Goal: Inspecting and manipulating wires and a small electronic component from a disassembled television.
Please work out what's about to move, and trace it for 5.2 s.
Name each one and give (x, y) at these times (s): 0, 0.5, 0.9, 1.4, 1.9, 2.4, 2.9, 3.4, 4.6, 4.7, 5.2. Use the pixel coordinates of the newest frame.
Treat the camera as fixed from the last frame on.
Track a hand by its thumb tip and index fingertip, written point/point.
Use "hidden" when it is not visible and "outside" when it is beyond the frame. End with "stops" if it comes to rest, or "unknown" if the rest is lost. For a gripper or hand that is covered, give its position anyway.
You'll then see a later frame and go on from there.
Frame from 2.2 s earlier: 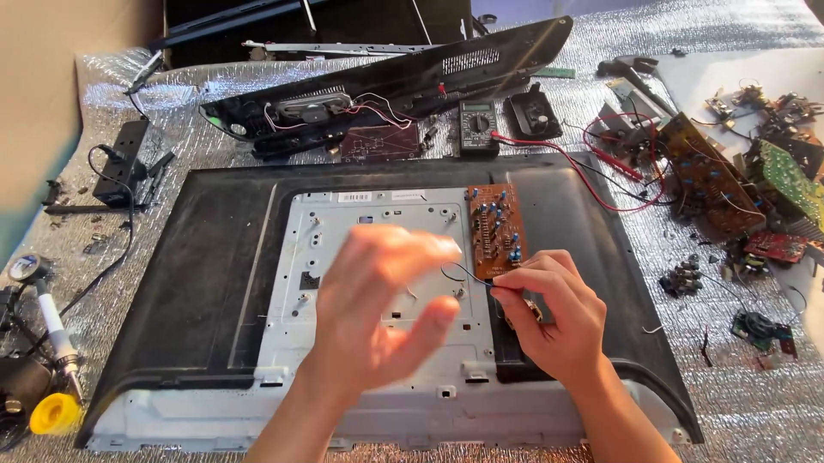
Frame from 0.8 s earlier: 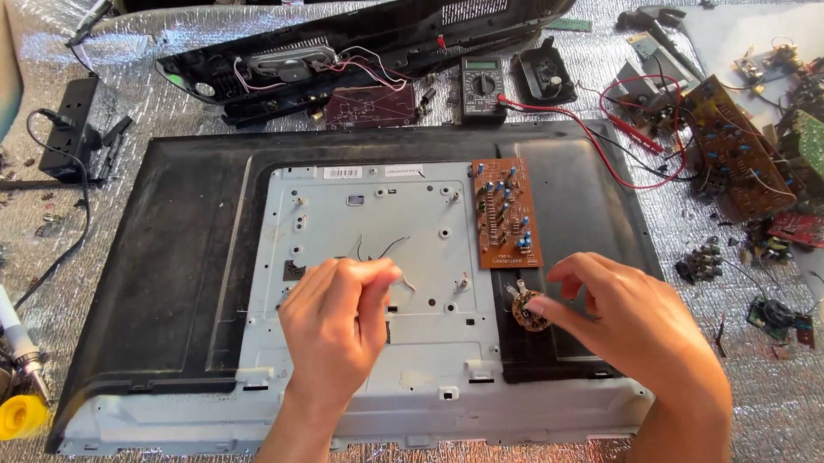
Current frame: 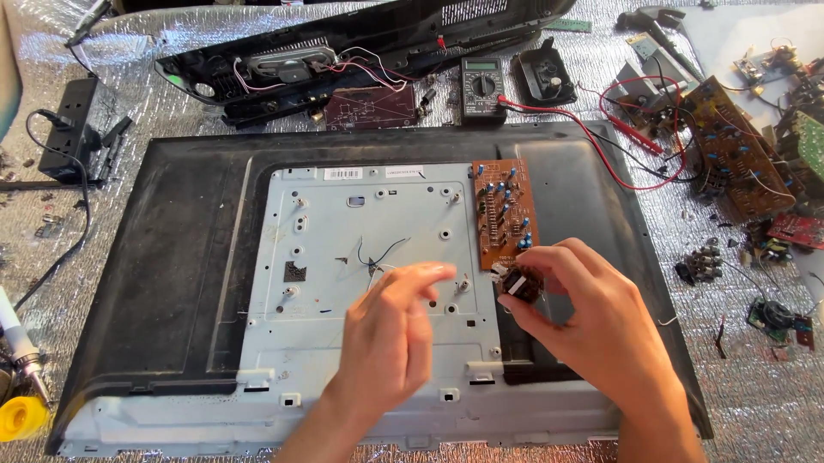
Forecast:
small round circuit board with transformer: (520, 284) (487, 310) (480, 311) (480, 312) (480, 306) (475, 311) (486, 287) (478, 279) (469, 288) (468, 288) (467, 279)
left hand: (415, 297)/(433, 272) (455, 313)/(462, 293) (449, 317)/(457, 304) (449, 316)/(455, 310) (452, 314)/(457, 312) (447, 301)/(449, 315) (442, 311)/(444, 292) (458, 299)/(455, 295) (457, 308)/(448, 309) (456, 308)/(446, 310) (448, 303)/(442, 309)
right hand: (508, 302)/(519, 273) (484, 332)/(505, 286) (486, 329)/(487, 297) (512, 313)/(501, 291) (516, 298)/(506, 284) (496, 309)/(478, 291) (505, 293)/(497, 287) (486, 300)/(492, 290) (475, 313)/(490, 302) (474, 312)/(488, 301) (476, 297)/(483, 293)

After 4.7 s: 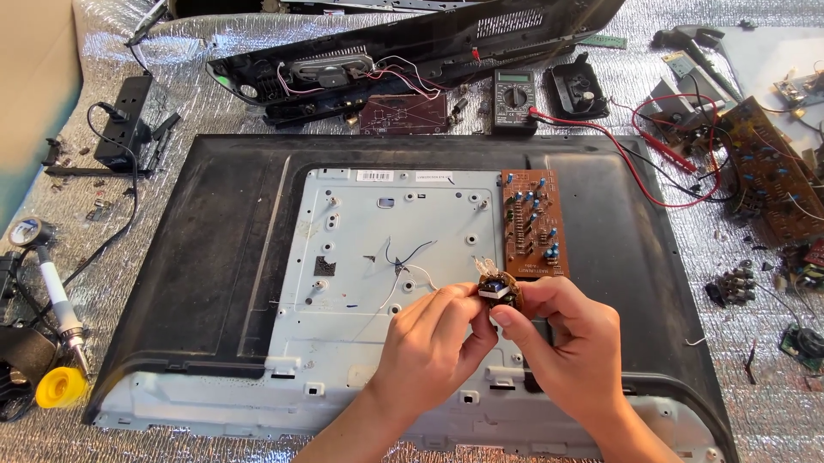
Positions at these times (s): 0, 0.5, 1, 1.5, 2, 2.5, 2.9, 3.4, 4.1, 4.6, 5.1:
small round circuit board with transformer: (497, 289) (496, 281) (495, 280) (489, 282) (496, 277) (491, 281) (490, 281) (492, 279) (496, 280) (490, 288) (547, 267)
left hand: (484, 308)/(475, 309) (476, 303)/(471, 308) (477, 304)/(469, 308) (477, 300)/(462, 314) (474, 300)/(475, 299) (477, 302)/(462, 308) (473, 300)/(463, 305) (473, 300)/(468, 301) (476, 301)/(475, 295) (467, 304)/(458, 306) (492, 322)/(495, 319)
right hand: (500, 314)/(515, 305) (504, 300)/(511, 297) (500, 301)/(512, 300) (495, 301)/(502, 301) (501, 294)/(510, 295) (498, 298)/(501, 296) (494, 302)/(503, 300) (499, 299)/(508, 297) (503, 298)/(510, 294) (502, 304)/(497, 297) (564, 282)/(552, 271)

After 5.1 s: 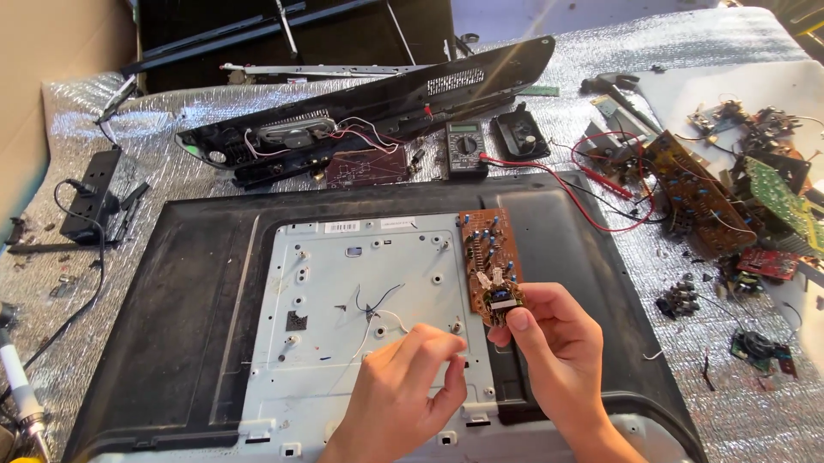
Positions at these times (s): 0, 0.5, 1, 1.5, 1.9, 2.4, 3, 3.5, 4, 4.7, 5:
small round circuit board with transformer: (501, 300) (521, 285) (519, 284) (507, 291) (471, 313) (458, 330) (453, 344) (450, 341) (453, 328) stops
left hand: (455, 357)/(456, 354) (458, 357)/(443, 364) (449, 396)/(448, 408) (449, 338)/(426, 287) (452, 344)/(437, 309) (456, 353)/(441, 320) (429, 336)/(438, 331) (426, 332)/(437, 324) (434, 335)/(445, 328) stops
right hand: (516, 312)/(506, 302) (539, 297)/(527, 288) (537, 296)/(526, 288) (525, 300)/(510, 292) (491, 322)/(481, 308) (483, 337)/(458, 320) (468, 354)/(449, 329) (471, 339)/(445, 326) (476, 337)/(452, 320) (476, 338)/(457, 322) (477, 340)/(458, 323)

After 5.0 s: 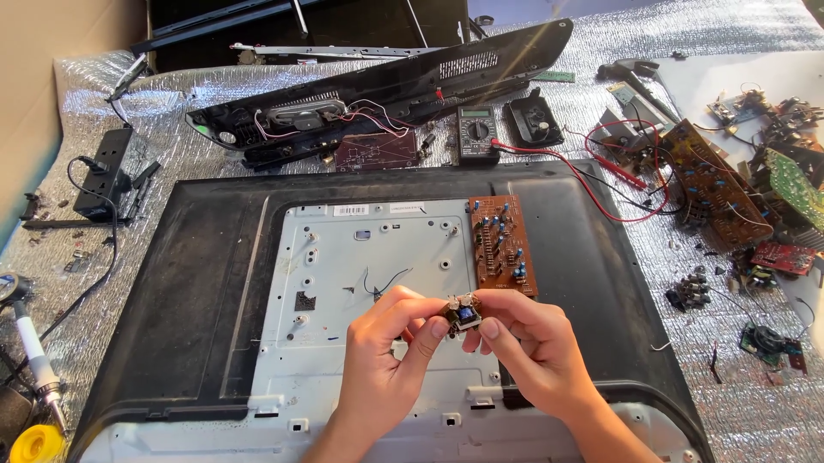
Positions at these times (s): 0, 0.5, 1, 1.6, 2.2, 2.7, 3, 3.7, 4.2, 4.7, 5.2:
small round circuit board with transformer: (462, 314) (460, 314) (470, 305) (469, 323) (468, 323) (476, 331) (484, 338) (487, 339) (487, 355) (451, 335) (452, 337)
left hand: (441, 320)/(455, 312) (437, 316)/(451, 311) (443, 317)/(453, 307) (443, 320)/(455, 316) (442, 322)/(453, 318) (449, 335)/(454, 328) (453, 340)/(463, 333) (458, 344)/(466, 338) (460, 351)/(463, 347) (427, 336)/(426, 343) (427, 335)/(427, 342)
right hand: (485, 325)/(466, 308) (494, 316)/(466, 309) (498, 311)/(481, 301) (496, 318)/(489, 324) (495, 317)/(498, 330) (493, 319)/(497, 318) (503, 329)/(508, 331) (510, 331)/(508, 330) (507, 342)/(514, 343) (581, 351)/(588, 352) (585, 358)/(596, 391)

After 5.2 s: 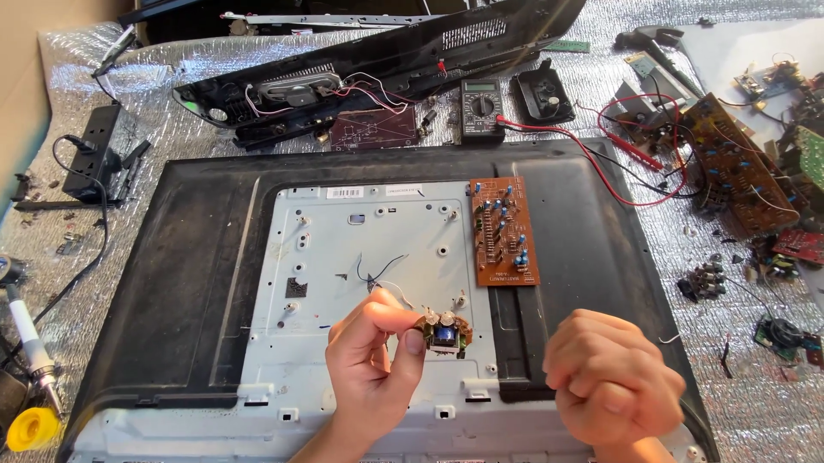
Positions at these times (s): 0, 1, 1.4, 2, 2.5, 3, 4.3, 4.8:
small round circuit board with transformer: (444, 333) (457, 338) (474, 347) (470, 344) (458, 334) (456, 329) (462, 325) (463, 326)
left hand: (418, 331)/(418, 338) (430, 332)/(431, 339) (444, 343)/(452, 341) (441, 341)/(445, 337) (431, 328)/(427, 342) (436, 322)/(432, 341) (442, 325)/(437, 342) (440, 324)/(440, 338)
right hand: (588, 361)/(599, 395) (492, 329)/(479, 330) (488, 335)/(492, 345) (486, 333)/(485, 337) (492, 326)/(481, 328) (481, 325)/(475, 313) (490, 313)/(486, 322) (491, 313)/(485, 318)

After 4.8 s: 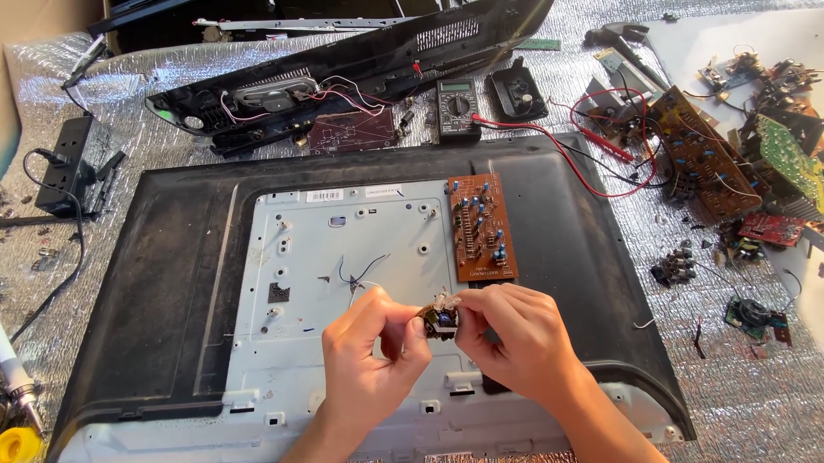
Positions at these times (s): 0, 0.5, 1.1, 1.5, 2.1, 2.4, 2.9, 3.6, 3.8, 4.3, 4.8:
right hand: (468, 306)/(462, 311) (470, 318)/(455, 313) (466, 319)/(457, 319) (473, 324)/(462, 321) (473, 315)/(453, 314) (460, 314)/(457, 323) (462, 315)/(458, 324) (466, 310)/(471, 312) (471, 307)/(475, 309) (456, 319)/(464, 318) (477, 320)/(481, 318)

